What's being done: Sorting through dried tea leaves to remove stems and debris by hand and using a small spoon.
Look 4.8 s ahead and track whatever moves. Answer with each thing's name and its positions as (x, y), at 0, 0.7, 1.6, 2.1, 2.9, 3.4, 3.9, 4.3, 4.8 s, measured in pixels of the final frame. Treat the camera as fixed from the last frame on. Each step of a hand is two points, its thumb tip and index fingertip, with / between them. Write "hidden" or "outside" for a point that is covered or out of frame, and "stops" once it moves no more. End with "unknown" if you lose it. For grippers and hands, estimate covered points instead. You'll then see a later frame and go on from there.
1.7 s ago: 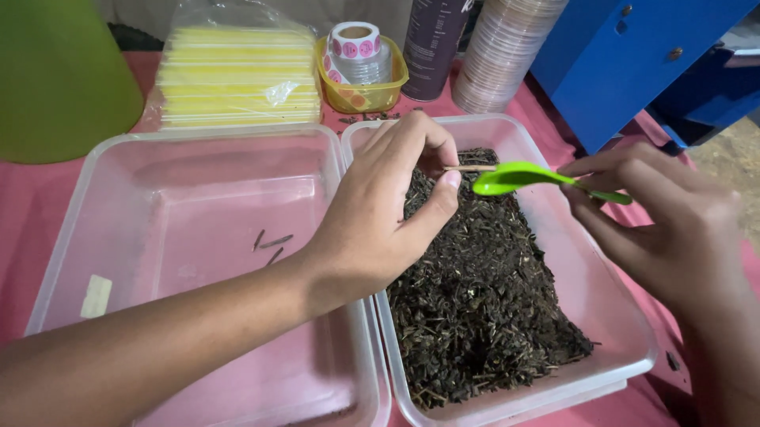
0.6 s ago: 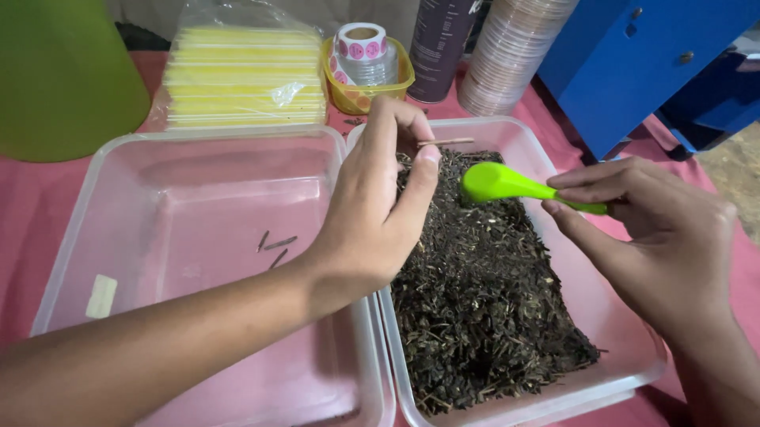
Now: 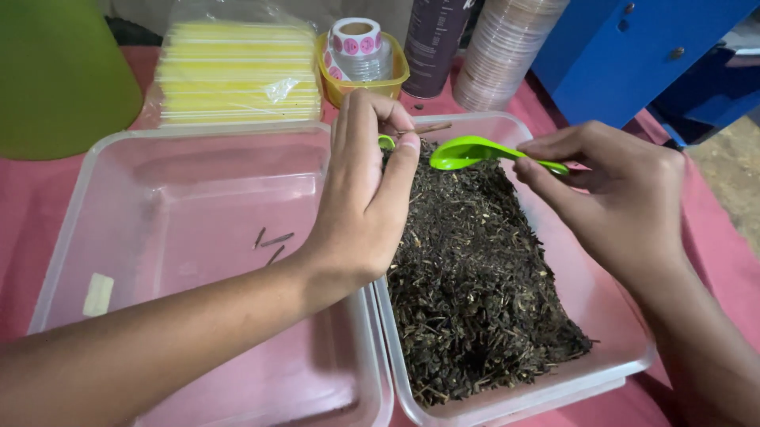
green plastic spoon: (489, 152) (498, 175) (484, 214) (509, 215) (536, 271) (510, 205) (511, 186) (536, 169) (517, 228)
long light-brown tea stem: (426, 128) (431, 134) (437, 133) (439, 134) (442, 139) (448, 141) (458, 161) (467, 182) (469, 188)
left hand: (404, 136)/(406, 138) (411, 139)/(413, 141) (416, 137)/(414, 141) (420, 139)/(418, 139) (422, 142)/(421, 147) (430, 144)/(427, 144) (439, 156)/(434, 164) (457, 167)/(443, 179) (462, 166)/(440, 192)
right hand: (519, 159)/(529, 154) (557, 185)/(549, 165) (565, 233)/(530, 232) (557, 229)/(525, 193) (577, 243)/(541, 243) (557, 189)/(532, 184) (556, 185)/(544, 182) (565, 166)/(571, 162) (529, 222)/(561, 240)

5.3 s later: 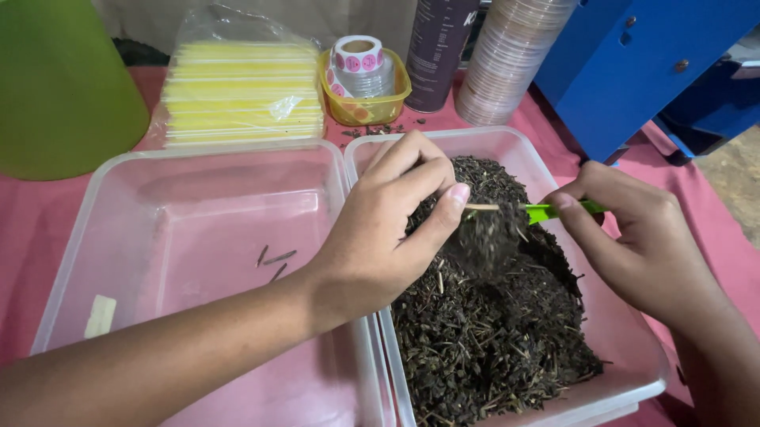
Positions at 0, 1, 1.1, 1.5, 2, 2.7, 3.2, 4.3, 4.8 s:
green plastic spoon: (540, 212) (527, 240) (525, 239) (534, 188) (517, 222) (531, 213) (526, 223) (518, 230) (518, 230)
long light-brown tea stem: (476, 206) (468, 193) (470, 198) (474, 198) (482, 204) (475, 192) (495, 217) (510, 235) (506, 241)
left hand: (463, 186)/(446, 215) (456, 196)/(450, 193) (459, 202)/(451, 199) (460, 201)/(454, 197) (468, 197)/(451, 205) (463, 195)/(456, 193) (479, 215)/(473, 216) (496, 237)/(479, 241) (493, 235)/(478, 246)
right hand: (556, 198)/(547, 215) (540, 230)/(553, 243) (536, 235)/(535, 238) (541, 207)/(545, 188) (527, 226)/(519, 223) (549, 211)/(550, 220) (536, 216)/(531, 192) (533, 246)/(517, 238) (534, 247)/(524, 247)

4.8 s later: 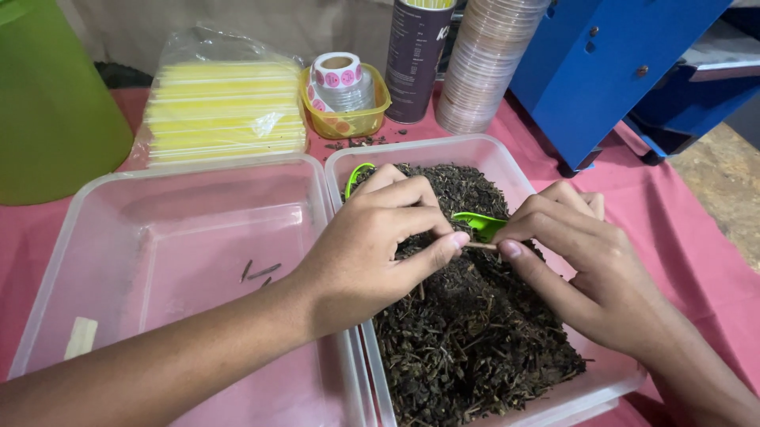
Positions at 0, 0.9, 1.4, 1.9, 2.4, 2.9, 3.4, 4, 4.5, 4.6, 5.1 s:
green plastic spoon: (494, 227) (494, 227) (494, 227) (494, 227) (494, 227) (494, 227) (494, 227) (510, 219) (487, 200) (490, 196) (553, 223)
long light-brown tea stem: (479, 246) (481, 239) (476, 246) (355, 270) (248, 291) hidden hidden hidden hidden hidden hidden
left hand: (463, 240)/(452, 252) (463, 241)/(454, 238) (462, 265)/(451, 249) (374, 285)/(363, 255) (232, 291)/(233, 287) (253, 305)/(242, 294) (316, 259)/(294, 258) (478, 248)/(468, 237) (474, 237)/(459, 239) (468, 233)/(461, 246) (470, 244)/(470, 237)
right hand: (505, 250)/(498, 251) (503, 248)/(504, 240) (493, 250)/(494, 239) (394, 282)/(398, 268) (279, 286)/(273, 282) (278, 260)/(275, 247) (528, 197)/(523, 186) (525, 225)/(539, 214) (522, 218)/(501, 193) (522, 212)/(508, 192) (586, 193)/(570, 206)

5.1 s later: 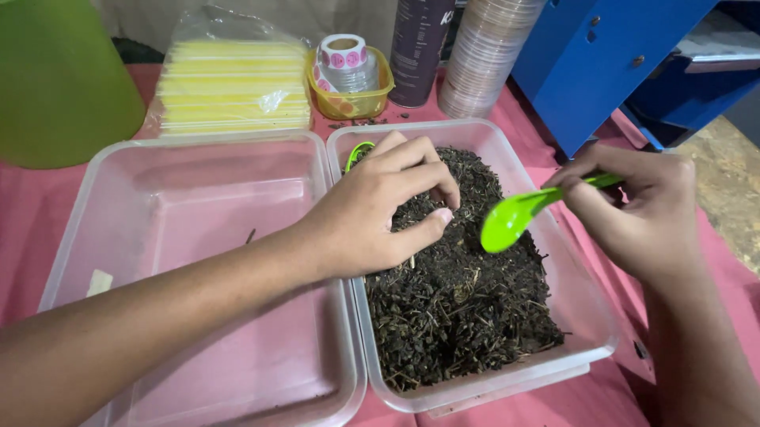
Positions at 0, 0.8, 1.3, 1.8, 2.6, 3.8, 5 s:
green plastic spoon: (534, 203) (470, 314) (526, 264) (511, 223) (599, 207) (599, 185) (497, 186)
left hand: (450, 215)/(450, 209) (442, 203)/(441, 204) (440, 204)/(440, 204) (440, 203)/(440, 203) (451, 313)/(449, 290) (456, 327)/(451, 309) (437, 186)/(438, 182)
right hand: (566, 174)/(550, 187) (490, 302)/(459, 299) (552, 257)/(524, 255) (543, 210)/(518, 198) (635, 179)/(634, 206) (638, 159)/(624, 167) (519, 184)/(510, 181)

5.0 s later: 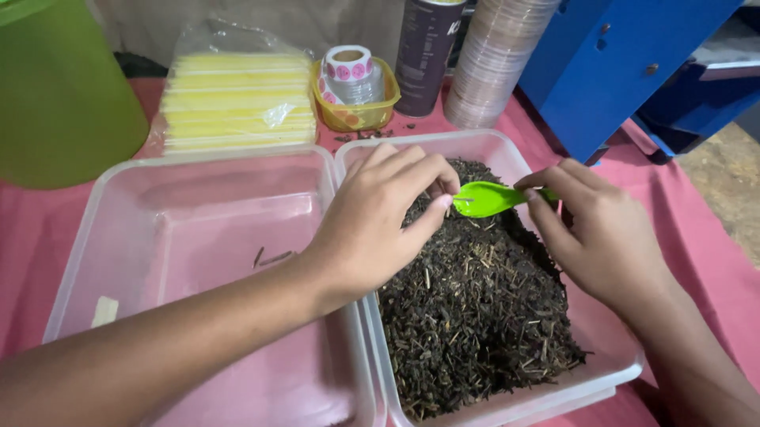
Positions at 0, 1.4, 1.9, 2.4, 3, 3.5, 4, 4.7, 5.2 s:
green plastic spoon: (508, 197) (500, 214) stops
thin dark tea stem: (462, 200) (479, 218) (479, 221) (479, 223) (482, 225) (481, 227) (483, 230) (480, 236) (480, 239)
left hand: (447, 201)/(449, 196) (472, 222)/(475, 209) (461, 223)/(455, 221) (458, 231)/(455, 225) (465, 230)/(454, 226) (466, 240)/(454, 231) (468, 237)/(454, 236) (468, 245)/(458, 235) (474, 254)/(464, 242)
right hand: (531, 195)/(521, 192) (496, 241)/(500, 231) (499, 236)/(504, 228) (498, 237)/(498, 230) (497, 238)/(492, 230) (495, 240)/(491, 230) (495, 238)/(497, 231) (494, 247)/(492, 238) (494, 247)/(493, 237)

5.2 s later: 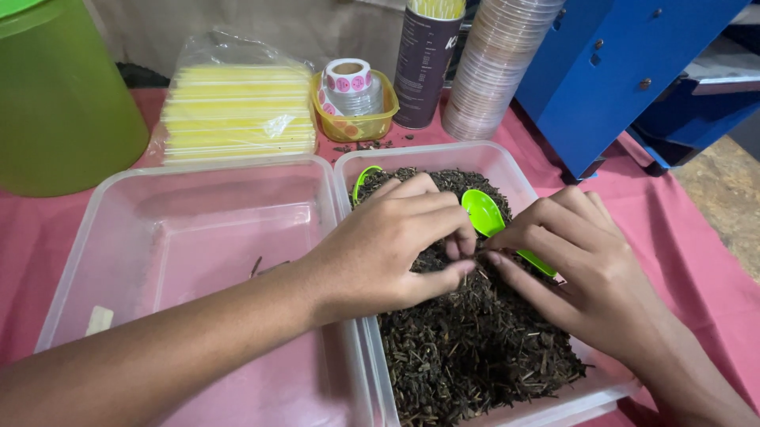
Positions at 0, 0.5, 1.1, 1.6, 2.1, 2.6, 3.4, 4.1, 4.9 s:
thin dark tea stem: (480, 253) hidden hidden hidden hidden (486, 253) (480, 272) (483, 265) (487, 251)
left hand: (474, 268)/(463, 256) (464, 269)/(497, 248) (465, 269)/(491, 244) (463, 270)/(503, 245) (465, 273)/(502, 248) (473, 267)/(468, 256) (482, 277)/(471, 264) (478, 275)/(477, 259) (471, 266)/(484, 252)
right hand: (493, 261)/(492, 251) (497, 254)/(501, 244) (499, 252)/(501, 242) (498, 257)/(503, 244) (497, 258)/(503, 245) (493, 260)/(497, 249) (491, 283)/(489, 267) (492, 275)/(496, 263) (495, 261)/(496, 246)

